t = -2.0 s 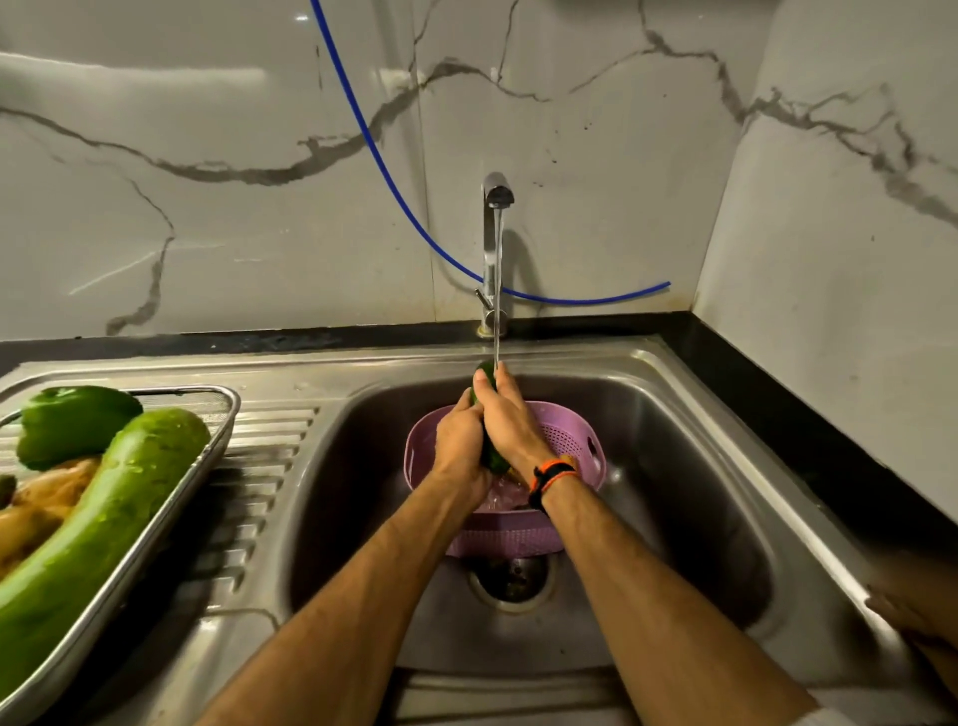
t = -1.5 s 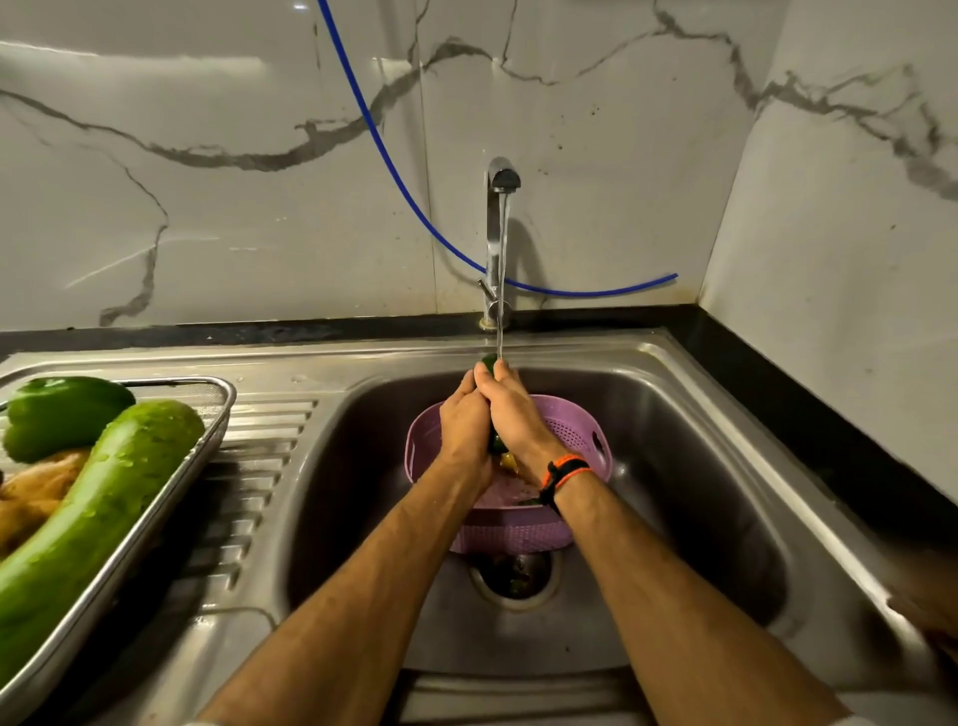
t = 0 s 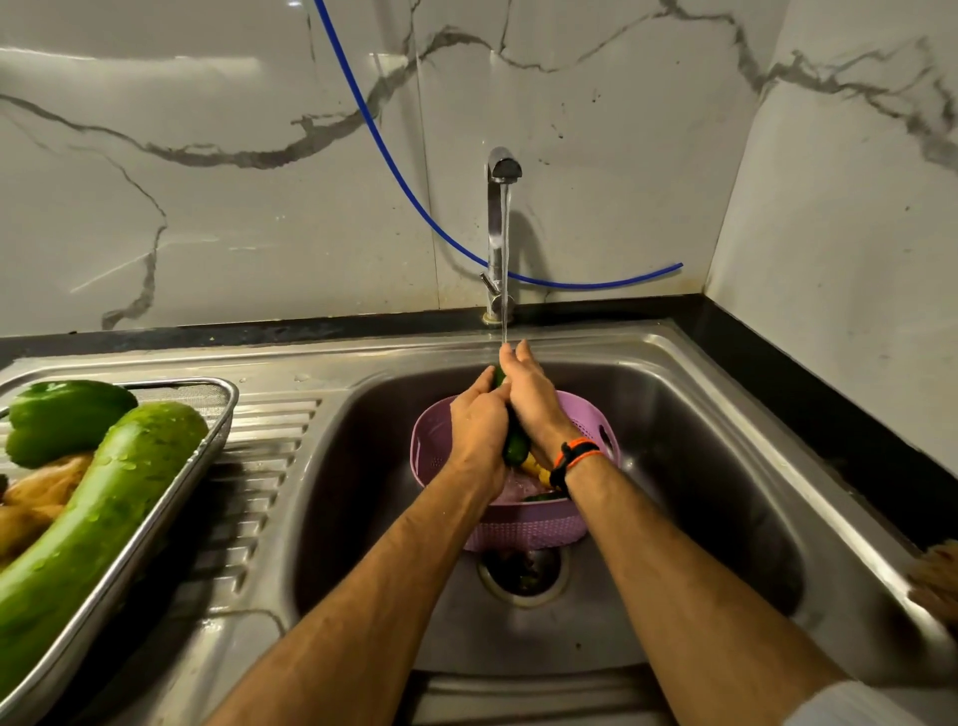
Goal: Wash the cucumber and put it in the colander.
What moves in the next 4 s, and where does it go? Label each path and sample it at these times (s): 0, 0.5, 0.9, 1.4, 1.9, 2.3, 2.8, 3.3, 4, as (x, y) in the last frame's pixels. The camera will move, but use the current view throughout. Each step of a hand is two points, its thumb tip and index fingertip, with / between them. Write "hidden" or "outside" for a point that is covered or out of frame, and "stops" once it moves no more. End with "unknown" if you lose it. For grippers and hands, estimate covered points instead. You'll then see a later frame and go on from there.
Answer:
dark green cucumber: (510, 419) (502, 396) (500, 408) (503, 419) (494, 407) (499, 413) (509, 423) (500, 396) (487, 406)
left hand: (516, 388)/(510, 370) (485, 377)/(507, 371) (496, 383)/(488, 360) (503, 385)/(498, 362) (493, 379)/(498, 357) (503, 377)/(503, 364) (512, 391)/(517, 362) (488, 383)/(511, 377) (487, 360)/(488, 360)
right hand: (495, 344)/(516, 337) (501, 365)/(505, 349) (495, 369)/(498, 348) (492, 360)/(497, 348) (485, 368)/(493, 352) (486, 362)/(487, 351) (500, 357)/(510, 346) (504, 367)/(504, 345) (473, 370)/(482, 356)

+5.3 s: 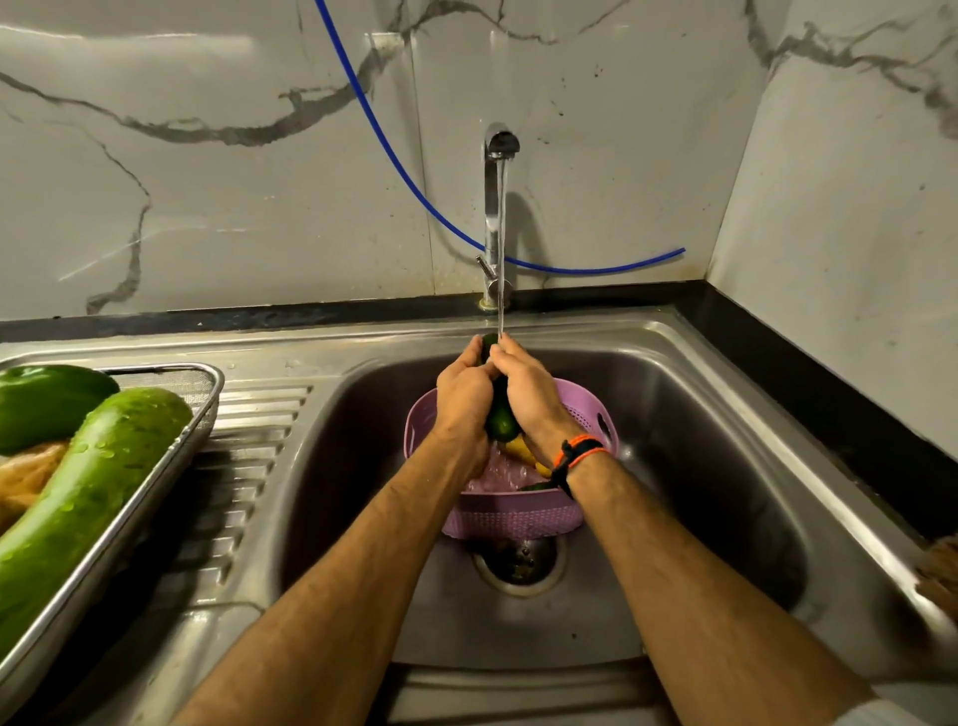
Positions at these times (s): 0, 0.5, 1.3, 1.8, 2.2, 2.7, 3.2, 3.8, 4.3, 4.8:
dark green cucumber: (500, 395) (492, 384) (512, 415) (495, 402) (505, 415) (508, 408) (499, 385) (506, 407) (497, 408) (499, 401)
left hand: (498, 371)/(493, 338) (473, 366)/(502, 360) (505, 361)/(508, 348) (491, 352)/(497, 344) (499, 370)/(511, 351) (503, 375)/(514, 345) (479, 365)/(511, 363) (508, 374)/(492, 342) (496, 369)/(492, 348) (500, 374)/(488, 341)
right hand: (492, 352)/(498, 335) (497, 363)/(498, 335) (477, 331)/(489, 330) (476, 344)/(486, 339) (470, 329)/(483, 329) (489, 336)/(505, 330) (498, 347)/(498, 330) (492, 344)/(502, 330) (477, 340)/(487, 330) (486, 349)/(500, 330)

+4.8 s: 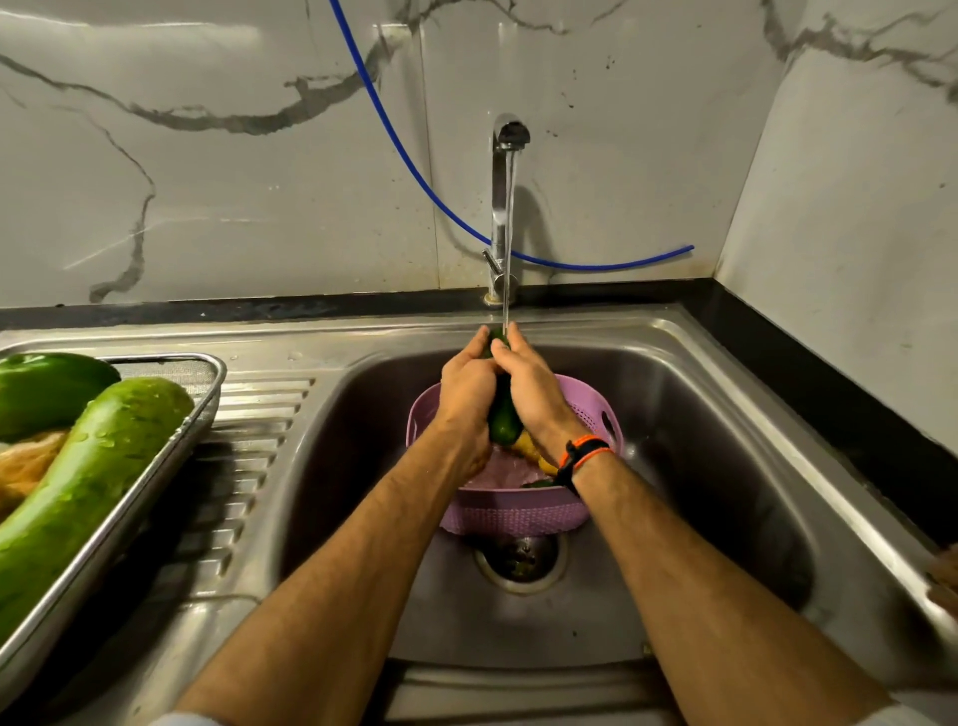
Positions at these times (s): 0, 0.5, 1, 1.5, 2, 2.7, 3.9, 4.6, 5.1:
dark green cucumber: (503, 397) (497, 399) (477, 404) (458, 379) (494, 359) (526, 358) (394, 432) (391, 444) (224, 377)
left hand: (504, 370)/(493, 336) (503, 367)/(487, 331) (498, 383)/(480, 339) (441, 395)/(433, 381) (444, 375)/(439, 372) (484, 375)/(477, 366) (398, 454)/(364, 387) (397, 460)/(363, 412) (169, 388)/(113, 355)
right hand: (490, 344)/(505, 325) (499, 342)/(509, 329) (492, 361)/(500, 363) (487, 367)/(496, 362) (523, 348)/(535, 343) (560, 345)/(572, 344) (428, 488)/(431, 470) (431, 498)/(434, 479) (241, 427)/(252, 384)

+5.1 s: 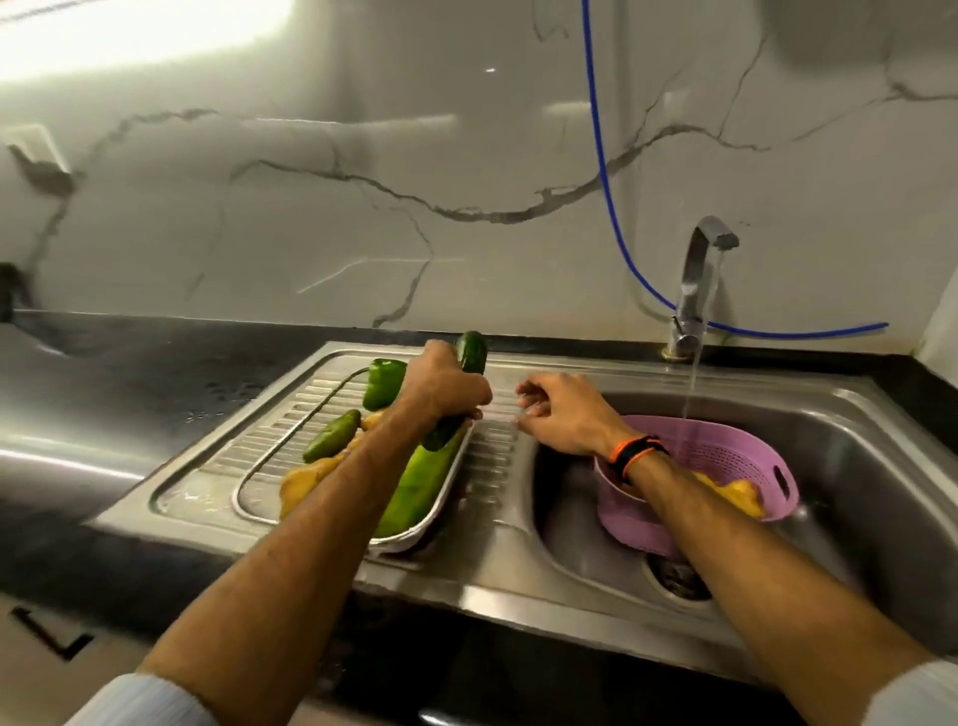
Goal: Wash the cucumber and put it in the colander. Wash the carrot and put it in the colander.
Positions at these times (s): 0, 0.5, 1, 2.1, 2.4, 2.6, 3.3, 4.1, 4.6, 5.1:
dark green cucumber: (460, 389) (366, 394) (356, 417) (352, 405) stops
small round yellow potato: (635, 481) (635, 481) (635, 481) (635, 481) (635, 481) (635, 481) (655, 454) (680, 419) (689, 413) (682, 398)
left hand: (483, 390)/(453, 367) (383, 398)/(348, 373) (398, 414)/(369, 385) (460, 383)/(448, 352) (590, 424)/(574, 395) (640, 462)/(622, 433) (667, 488)/(648, 478) (674, 434)/(681, 405) (689, 436)/(697, 402) (693, 427)/(685, 389)
right hand: (514, 421)/(516, 395) (415, 423)/(424, 396) (411, 423)/(429, 403) (488, 399)/(495, 370) (634, 421)/(638, 397) (689, 462)/(694, 440) (683, 484)/(686, 470) (710, 417)/(699, 401) (701, 390)/(685, 386) (696, 382)/(682, 369)

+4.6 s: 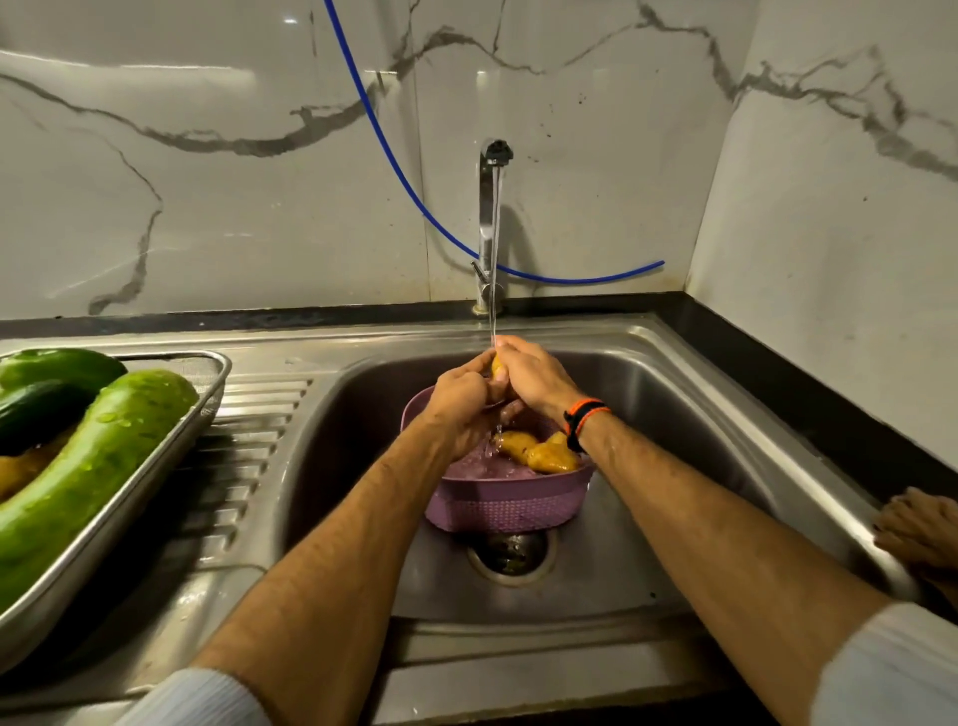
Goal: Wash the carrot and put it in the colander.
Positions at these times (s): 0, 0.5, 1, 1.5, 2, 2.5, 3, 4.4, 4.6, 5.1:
small round yellow potato: (497, 368) (488, 352) (483, 356) (495, 357) (485, 356) (489, 350) (490, 351) (481, 353) (482, 352) (479, 345)
left hand: (496, 393)/(503, 354) (500, 383)/(490, 342) (493, 383)/(482, 344) (499, 385)/(490, 345) (494, 377)/(488, 340) (494, 373)/(485, 348) (498, 367)/(487, 342) (473, 355)/(483, 348) (484, 355)/(481, 344) (490, 356)/(480, 339)
right hand: (502, 339)/(489, 338) (496, 331)/(484, 320) (489, 341)/(483, 323) (489, 328)/(469, 329) (491, 333)/(482, 320) (482, 334)/(491, 325) (505, 325)/(489, 320) (495, 326)/(484, 325) (494, 323)/(480, 331) (492, 325)/(481, 310)

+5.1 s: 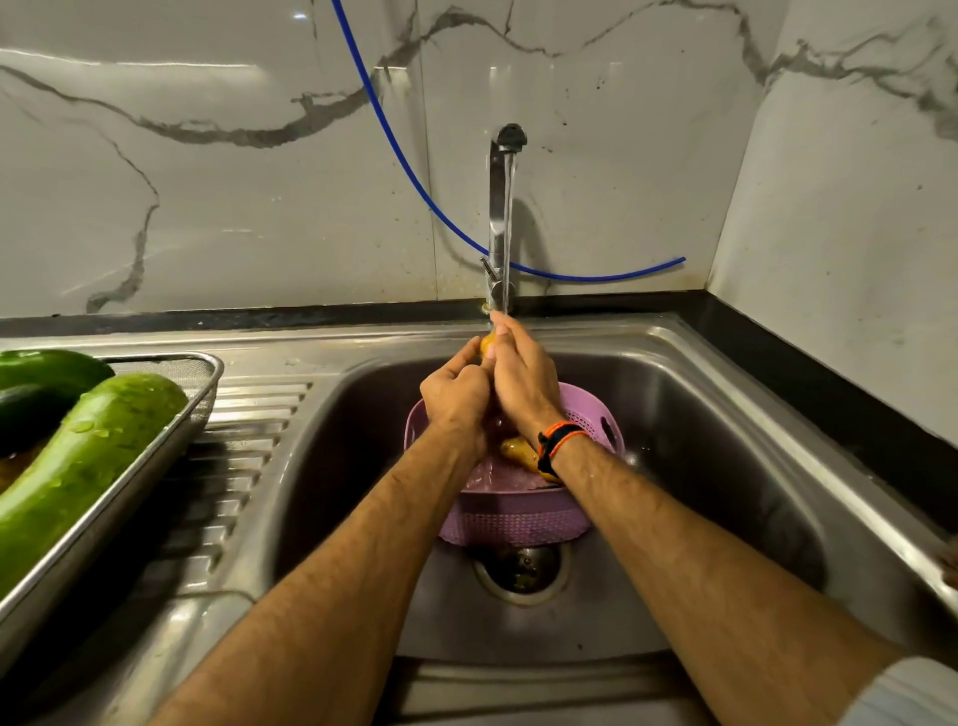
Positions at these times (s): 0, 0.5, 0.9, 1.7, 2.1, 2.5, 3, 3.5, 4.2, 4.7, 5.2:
small round yellow potato: (488, 347) (507, 358) (506, 362) (509, 363) (500, 359) (508, 364) (513, 367) (488, 361) (449, 436) (407, 424) (205, 359)
left hand: (500, 360)/(490, 341) (509, 373)/(514, 344) (500, 372)/(509, 351) (500, 376)/(523, 370) (501, 372)/(504, 353) (503, 374)/(505, 350) (519, 389)/(499, 373) (520, 371)/(502, 358) (451, 450)/(437, 434) (411, 456)/(418, 426) (265, 396)/(208, 343)
right hand: (503, 326)/(491, 309) (511, 331)/(488, 327) (504, 331)/(482, 330) (515, 319)/(502, 337) (512, 329)/(486, 335) (506, 329)/(485, 335) (522, 344)/(513, 346) (522, 348)/(501, 339) (465, 471)/(475, 475) (442, 498)/(451, 492) (264, 420)/(267, 396)

